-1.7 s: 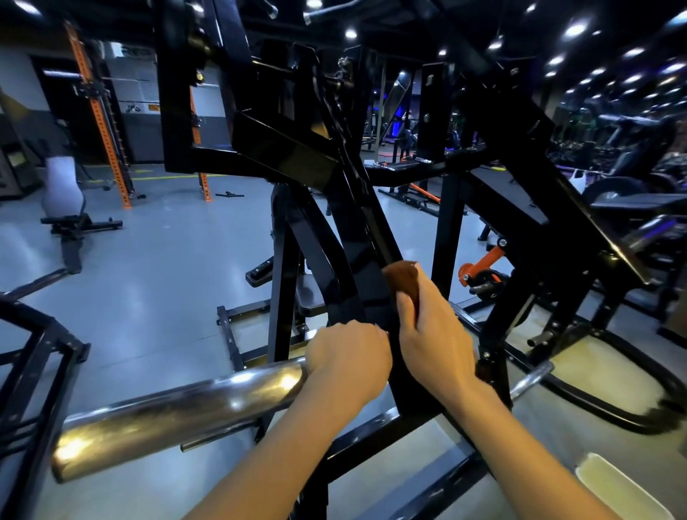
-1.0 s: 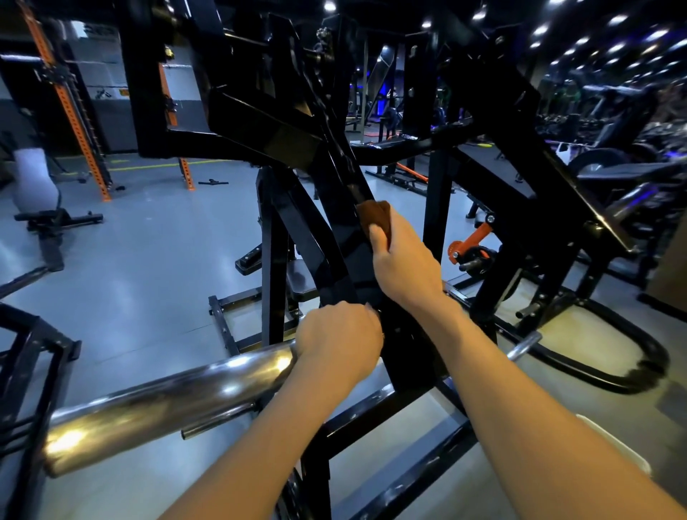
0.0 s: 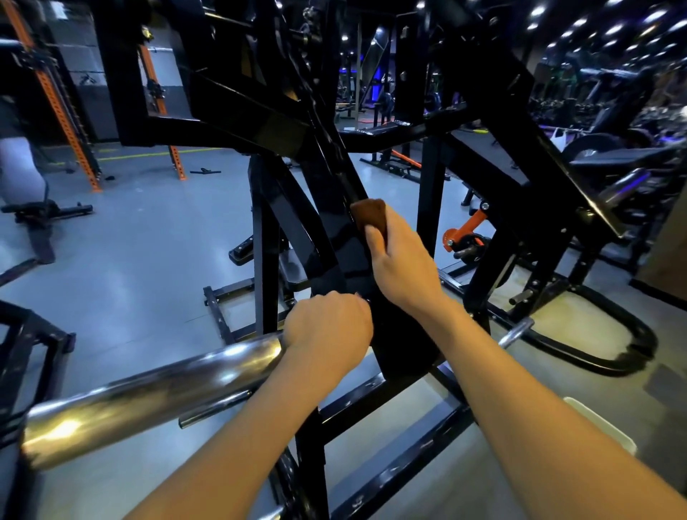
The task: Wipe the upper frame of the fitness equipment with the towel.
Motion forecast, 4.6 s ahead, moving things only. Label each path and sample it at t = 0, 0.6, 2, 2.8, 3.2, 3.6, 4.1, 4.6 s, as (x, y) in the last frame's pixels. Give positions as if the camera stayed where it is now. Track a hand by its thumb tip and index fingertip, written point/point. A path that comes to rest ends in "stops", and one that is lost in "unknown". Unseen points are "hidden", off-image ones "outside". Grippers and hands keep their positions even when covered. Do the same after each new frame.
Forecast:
brown towel: (369, 217) (366, 228) (334, 175) (377, 267) (378, 256) (376, 244) (367, 232) (357, 229)
left hand: (344, 304)/(346, 302) (340, 307)/(352, 280) (360, 290)/(343, 331) (348, 304)/(356, 286) (345, 306)/(354, 288) (345, 306)/(346, 296) (351, 298)/(344, 307) (352, 296)/(346, 301)
right hand: (370, 226)/(363, 212) (375, 251)/(377, 211) (345, 190)/(342, 157) (385, 291)/(389, 248) (384, 278)/(393, 235) (378, 263)/(392, 224) (374, 255)/(384, 214) (360, 253)/(369, 209)

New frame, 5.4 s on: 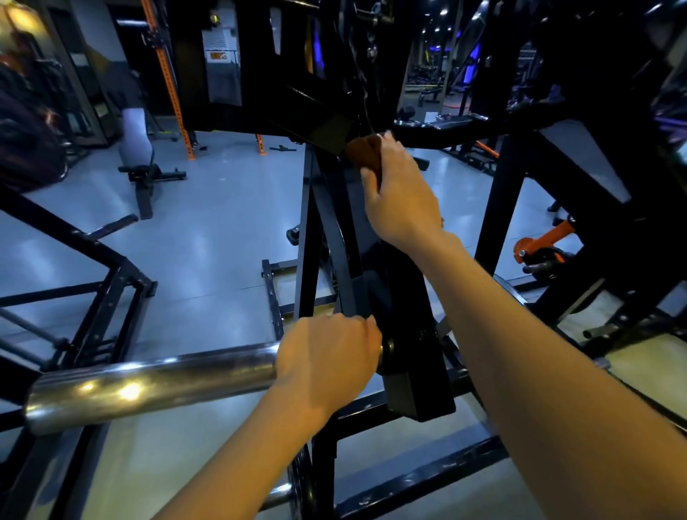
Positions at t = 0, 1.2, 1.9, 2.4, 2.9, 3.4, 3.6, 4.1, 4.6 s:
brown towel: (365, 154) (387, 232) (376, 191) (384, 219) (389, 244) (394, 244) (391, 229) (403, 251) (406, 249)
left hand: (369, 314)/(357, 334) (379, 318)/(354, 349) (361, 324)/(358, 325) (364, 318)/(360, 317) (363, 318)/(363, 313) (365, 312)/(358, 325) (365, 307)/(358, 327) (367, 323)/(356, 330) (361, 320)/(360, 315)
right hand: (367, 167)/(385, 131) (385, 247)/(411, 207) (375, 201)/(398, 167) (381, 233)/(404, 193) (386, 263)/(411, 218) (391, 264)/(418, 223) (390, 244)/(409, 207) (400, 266)/(421, 236) (404, 263)/(417, 235)

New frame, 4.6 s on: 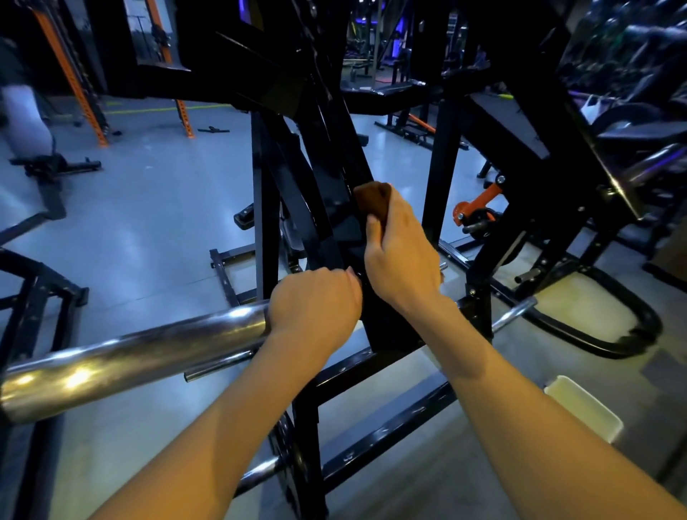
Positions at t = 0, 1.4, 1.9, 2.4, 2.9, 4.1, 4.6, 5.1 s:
brown towel: (372, 202) (368, 207) (347, 173) (350, 174) (344, 161) (334, 153) (329, 155) (341, 166)
left hand: (339, 272)/(336, 270) (351, 266)/(332, 298) (345, 273)/(329, 290) (337, 280)/(346, 261) (333, 287)/(346, 258) (348, 267)/(332, 295) (344, 268)/(329, 288) (347, 267)/(328, 295)
right hand: (373, 214)/(381, 189) (367, 223)/(378, 189) (349, 189)/(369, 152) (350, 191)/(369, 150) (346, 177)/(362, 137) (339, 174)/(347, 134) (337, 174)/(343, 133) (346, 187)/(355, 145)

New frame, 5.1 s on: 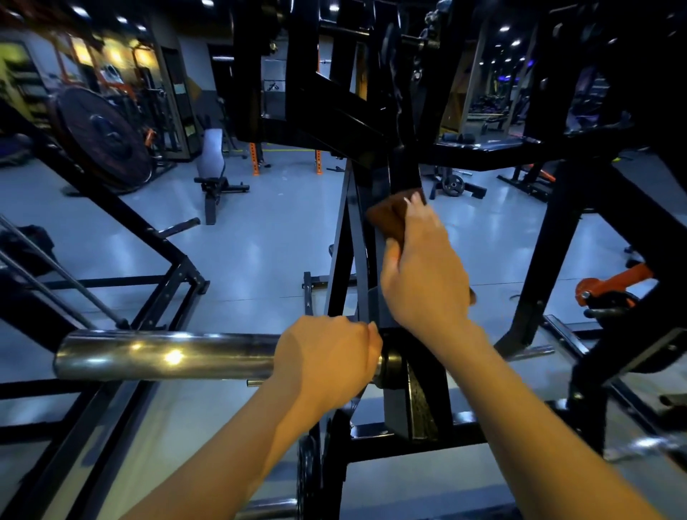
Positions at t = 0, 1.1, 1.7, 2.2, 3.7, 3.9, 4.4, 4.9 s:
brown towel: (391, 218) (394, 244) (396, 238) (402, 268) (408, 271) (431, 330) (455, 299) (404, 285)
left hand: (373, 322)/(350, 346) (378, 318)/(353, 350) (365, 328)/(365, 327) (374, 325)/(356, 345) (370, 326)/(358, 332) (359, 328)/(370, 319) (362, 328)/(360, 327) (370, 323)/(355, 337)
right hand: (391, 240)/(411, 199) (394, 264)/(416, 218) (396, 254)/(418, 215) (397, 287)/(423, 242) (412, 282)/(422, 252) (423, 297)/(456, 281) (434, 284)/(463, 266) (402, 308)/(426, 257)

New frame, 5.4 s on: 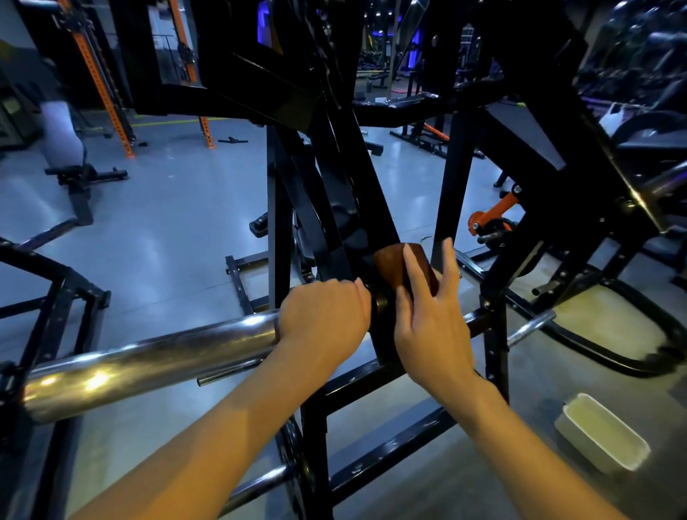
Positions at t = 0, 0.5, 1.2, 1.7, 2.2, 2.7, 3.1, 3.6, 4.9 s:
brown towel: (397, 270) (377, 248) (342, 151) (330, 120) (332, 129) (338, 138) (371, 230) (392, 276) (329, 169)
left hand: (350, 278)/(341, 287) (356, 278)/(341, 304) (339, 300)/(356, 268) (358, 284)/(341, 302) (353, 289)/(342, 294) (346, 309)/(342, 319) (346, 292)/(345, 283) (358, 278)/(337, 310) (317, 176)/(322, 184)
right hand: (399, 289)/(408, 246) (384, 267)/(392, 224) (350, 168)/(359, 131) (338, 137)/(344, 102) (343, 146)/(348, 112) (347, 155)/(354, 120) (378, 248)/(389, 205) (399, 294)/(411, 252) (355, 135)/(343, 139)

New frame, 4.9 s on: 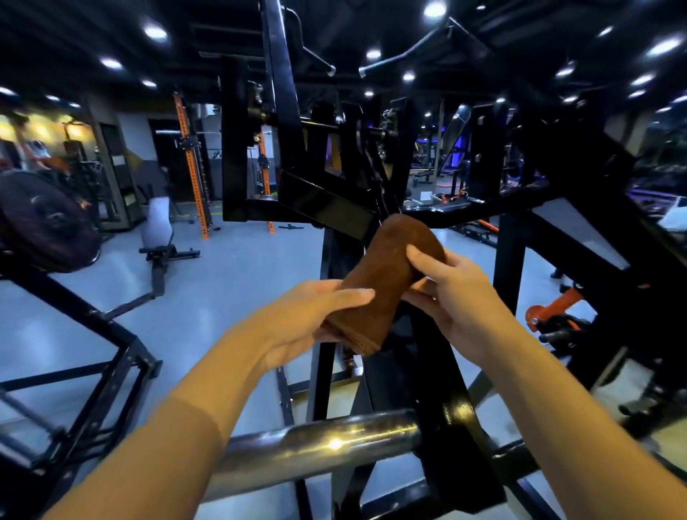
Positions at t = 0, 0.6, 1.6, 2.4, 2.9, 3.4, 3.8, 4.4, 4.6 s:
brown towel: (383, 281) (414, 289) (420, 217) (379, 195) (367, 179) (370, 176) (368, 172) (358, 150) (358, 147)
left hand: (373, 290)/(376, 293) (394, 252)/(384, 251) (368, 203)/(369, 198) (348, 184)/(345, 181) (347, 177)/(342, 181) stops
right hand: (408, 252)/(397, 254) (420, 270)/(403, 280) (420, 226)/(413, 210) (383, 206)/(389, 182) (369, 193)/(383, 169) (372, 188)/(381, 166) (374, 189)/(379, 164) (366, 163)/(369, 141) (366, 166)/(366, 142)

